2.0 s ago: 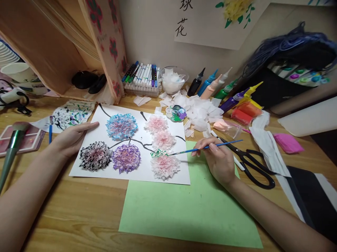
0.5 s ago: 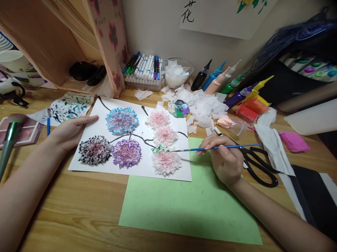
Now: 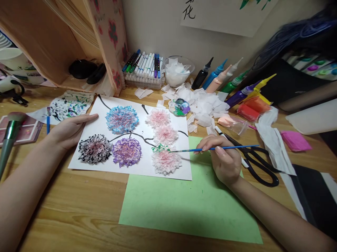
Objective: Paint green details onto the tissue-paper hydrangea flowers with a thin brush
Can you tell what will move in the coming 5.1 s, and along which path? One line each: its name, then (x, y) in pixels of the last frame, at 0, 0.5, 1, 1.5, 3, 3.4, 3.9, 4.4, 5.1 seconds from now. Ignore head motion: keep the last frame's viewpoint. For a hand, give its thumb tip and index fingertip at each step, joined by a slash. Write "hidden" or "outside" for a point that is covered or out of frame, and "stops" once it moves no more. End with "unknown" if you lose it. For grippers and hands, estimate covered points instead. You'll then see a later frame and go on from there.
thin blue paintbrush: (213, 149) (216, 148) (218, 151) (218, 152) (217, 155) (219, 154) (218, 155) (223, 161) (222, 171)
right hand: (216, 147)/(205, 151) (219, 146)/(208, 150) (221, 150)/(208, 154) (219, 152)/(208, 155) (219, 155)/(204, 156) (221, 154)/(207, 156) (218, 155)/(202, 156) (220, 161)/(204, 162) (214, 170)/(201, 166)

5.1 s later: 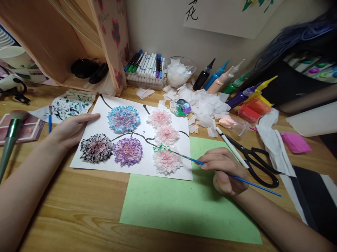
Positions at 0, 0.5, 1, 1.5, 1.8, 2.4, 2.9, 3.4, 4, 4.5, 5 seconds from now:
thin blue paintbrush: (223, 172) (223, 172) (222, 173) (224, 174) (226, 174) (221, 122) (211, 118) (227, 121) (217, 146) (210, 146) (209, 144)
right hand: (215, 170)/(202, 167) (218, 170)/(202, 169) (218, 173)/(201, 170) (219, 172)/(203, 170) (221, 172)/(204, 169) (222, 120)/(207, 120) (211, 116)/(199, 120) (225, 120)/(213, 121) (211, 145)/(207, 149) (205, 145)/(200, 149) (204, 143)/(199, 147)

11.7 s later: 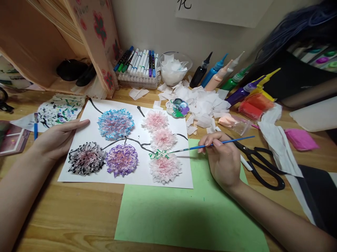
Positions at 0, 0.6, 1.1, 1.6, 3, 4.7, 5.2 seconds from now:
thin blue paintbrush: (211, 145) (211, 144) (210, 144) (213, 148) (213, 145) (226, 109) (223, 112)
right hand: (211, 139)/(207, 146) (210, 138)/(206, 145) (208, 139)/(203, 146) (211, 144)/(203, 150) (210, 141)/(204, 145) (226, 103)/(210, 110) (222, 106)/(206, 113)

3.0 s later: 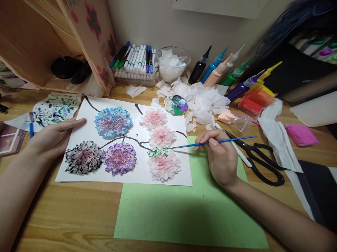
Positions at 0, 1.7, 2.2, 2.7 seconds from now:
thin blue paintbrush: (212, 142) (225, 105) (222, 108) (216, 146)
right hand: (209, 138)/(203, 142) (225, 99)/(208, 107) (221, 102)/(205, 110) (221, 140)/(211, 146)

